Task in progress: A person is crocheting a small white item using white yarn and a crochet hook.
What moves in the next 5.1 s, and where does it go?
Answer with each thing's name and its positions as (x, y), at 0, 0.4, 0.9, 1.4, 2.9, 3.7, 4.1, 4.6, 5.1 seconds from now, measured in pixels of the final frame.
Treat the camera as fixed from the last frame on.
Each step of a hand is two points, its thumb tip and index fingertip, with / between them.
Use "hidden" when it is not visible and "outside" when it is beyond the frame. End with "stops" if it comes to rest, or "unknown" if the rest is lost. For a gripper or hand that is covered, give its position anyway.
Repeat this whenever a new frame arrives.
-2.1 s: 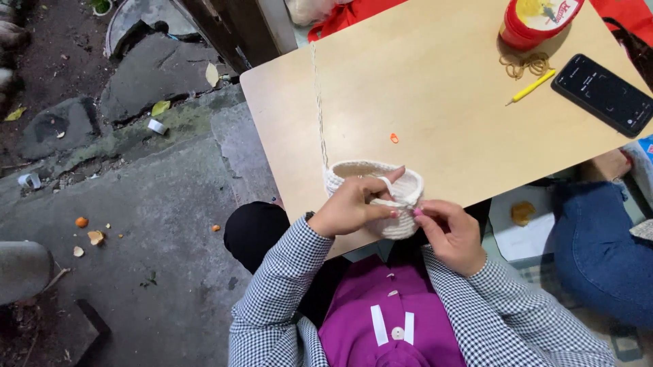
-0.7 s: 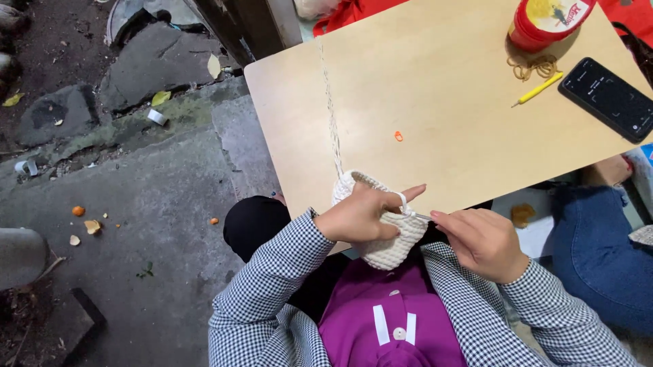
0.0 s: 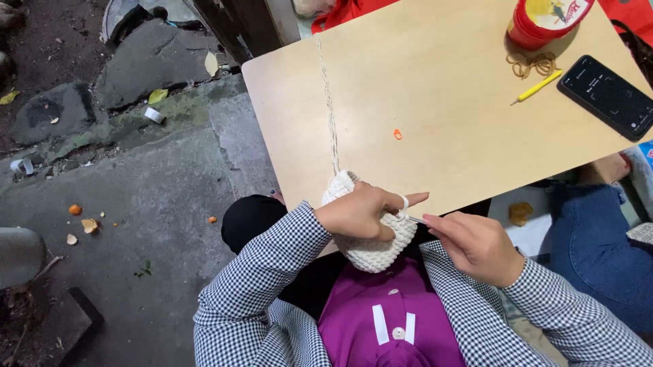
white crocheted pouch: (371, 228) (366, 229) (365, 231) (366, 232) (377, 191) (378, 191) (384, 219) (368, 226) (362, 231)
pink-handled crochet hook: (426, 222) (434, 224) (434, 228) (441, 233) (414, 203) (423, 213) (429, 211) (431, 217) (430, 232)
left hand: (390, 236)/(390, 224) (385, 238)/(394, 228) (384, 244)/(389, 227) (388, 243)/(383, 227) (398, 208)/(395, 199) (420, 225)/(407, 204) (402, 223)/(405, 215) (385, 234)/(404, 212) (387, 240)/(401, 226)
right hand: (437, 233)/(425, 222) (447, 233)/(433, 223) (448, 232)/(434, 222) (448, 238)/(434, 229) (412, 208)/(419, 198) (426, 217)/(414, 192) (430, 216)/(427, 204) (448, 227)/(431, 216) (435, 233)/(425, 230)

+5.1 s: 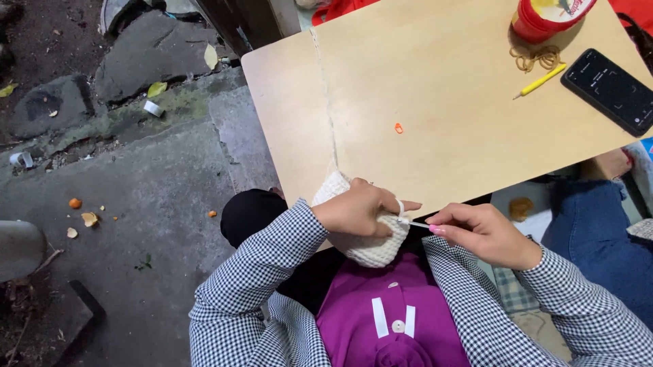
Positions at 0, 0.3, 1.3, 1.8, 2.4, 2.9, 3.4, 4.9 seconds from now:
white crocheted pouch: (363, 226) (371, 226) (370, 228) (361, 233) (363, 229) (375, 229) (373, 221) (381, 190)
pink-handled crochet hook: (432, 227) (429, 222) (431, 217) (429, 223) (430, 222) (422, 220) (411, 216) (420, 217)
left hand: (388, 235)/(402, 221) (405, 229)/(398, 220) (400, 234)/(384, 220) (391, 239)/(380, 224) (394, 231)/(405, 222) (392, 226)/(394, 214) (393, 225)/(394, 218) (414, 220)/(411, 204)
right hand: (436, 229)/(427, 226) (433, 228)/(424, 221) (443, 228)/(428, 217) (446, 234)/(431, 226) (440, 227)/(429, 209) (432, 226)/(410, 212) (437, 228)/(408, 215) (419, 221)/(412, 204)

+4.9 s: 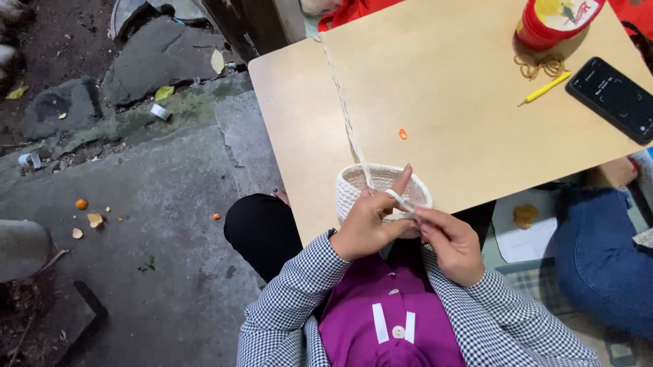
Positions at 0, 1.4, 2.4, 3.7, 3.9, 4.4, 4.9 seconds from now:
white crocheted pouch: (384, 196) (364, 245) (366, 248) (368, 247) (368, 247) (377, 243) (390, 225)
pink-handled crochet hook: (422, 223) (435, 237) (441, 243) (431, 229) (432, 230) (428, 228) (429, 222)
left hand: (416, 226)/(413, 209) (379, 246)/(415, 235) (378, 246)/(422, 230) (380, 240)/(415, 230) (381, 240)/(421, 223) (397, 239)/(402, 233) (396, 222)/(395, 215)
right hand: (421, 227)/(414, 209) (446, 247)/(436, 234) (449, 249)/(437, 243) (443, 237)/(432, 228) (446, 240)/(430, 229) (429, 224)/(410, 207) (436, 228)/(415, 213)

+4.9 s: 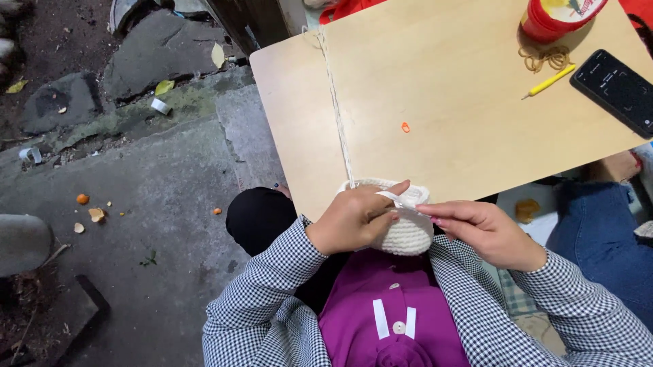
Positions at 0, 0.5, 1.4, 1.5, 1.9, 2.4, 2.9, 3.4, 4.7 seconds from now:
white crocheted pouch: (393, 220) (391, 235) (391, 219) (396, 220) (389, 223) (377, 230) (389, 199) (393, 237) (392, 232)
pink-handled crochet hook: (432, 217) (416, 220) (425, 202) (426, 203) (423, 207) (432, 216) (425, 207) (429, 211) (436, 224)
left hand: (399, 217)/(398, 210) (397, 227)/(416, 199) (405, 207)/(400, 196) (413, 202)/(408, 191) (405, 210)/(405, 200) (395, 217)/(393, 212) (400, 206)/(416, 181) (404, 221)/(404, 206) (411, 233)/(403, 224)
right hand: (439, 222)/(418, 208) (454, 240)/(420, 219) (426, 208)/(424, 196) (429, 206)/(432, 189) (421, 213)/(426, 203) (445, 224)/(435, 215) (430, 210)/(414, 193) (431, 214)/(425, 200) (441, 231)/(430, 220)

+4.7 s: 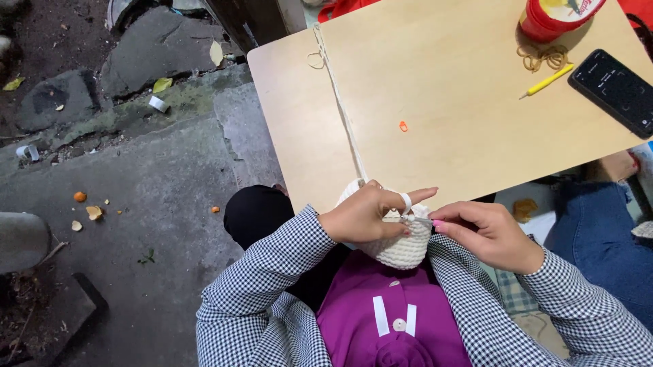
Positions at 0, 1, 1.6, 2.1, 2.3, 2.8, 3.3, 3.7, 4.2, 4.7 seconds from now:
white crocheted pouch: (391, 230) (379, 236) (381, 231) (384, 236) (384, 236) (386, 228) (378, 195) (382, 190) (395, 214) (403, 210)
pink-handled crochet hook: (435, 222) (426, 228) (414, 220) (433, 219) (433, 219) (434, 221) (425, 211) (418, 205) (435, 216) (425, 215)
left hand: (409, 231)/(401, 222) (407, 240)/(412, 224) (389, 228)/(395, 216) (382, 224)/(401, 215) (384, 225)/(400, 215) (387, 220)/(408, 212) (400, 211)/(403, 207) (403, 207)/(398, 195) (397, 217)/(397, 211) (406, 214)/(405, 210)
right hand: (439, 229)/(429, 218) (428, 231)/(413, 215) (441, 223)/(411, 217) (436, 224)/(409, 213) (435, 223)/(409, 212) (446, 231)/(414, 217) (428, 220)/(411, 205) (418, 212)/(425, 198) (450, 227)/(433, 217) (428, 213)/(411, 199)

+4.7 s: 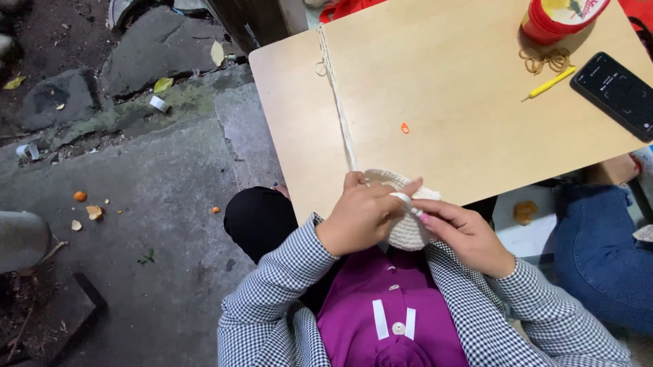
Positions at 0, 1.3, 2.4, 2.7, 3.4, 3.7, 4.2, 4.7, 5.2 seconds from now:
white crocheted pouch: (401, 211) (377, 244) (370, 232) (393, 205) (436, 173) (454, 180) (432, 202) (416, 169) (413, 161)
pink-handled crochet hook: (422, 216) (438, 232) (439, 231) (427, 213) (470, 194) (491, 214) (471, 202) (452, 190) (447, 163)
white yarn strand: (338, 104) (336, 107) (340, 107) (348, 103) (326, 137) (353, 126) (340, 111) stops
left hand: (404, 215)/(403, 211) (388, 234)/(396, 231) (385, 233)/(382, 227) (419, 230)/(408, 219) (355, 211)/(363, 198) (391, 212)/(432, 180) (392, 220)/(386, 209) (362, 179)/(373, 163) (373, 194)/(367, 182)
right hand: (425, 214)/(409, 200) (443, 237)/(428, 228) (447, 239)/(435, 226) (426, 220)/(414, 199) (466, 203)/(462, 186) (465, 228)/(473, 206) (480, 227)/(471, 227) (456, 196)/(454, 182) (452, 164)/(438, 156)

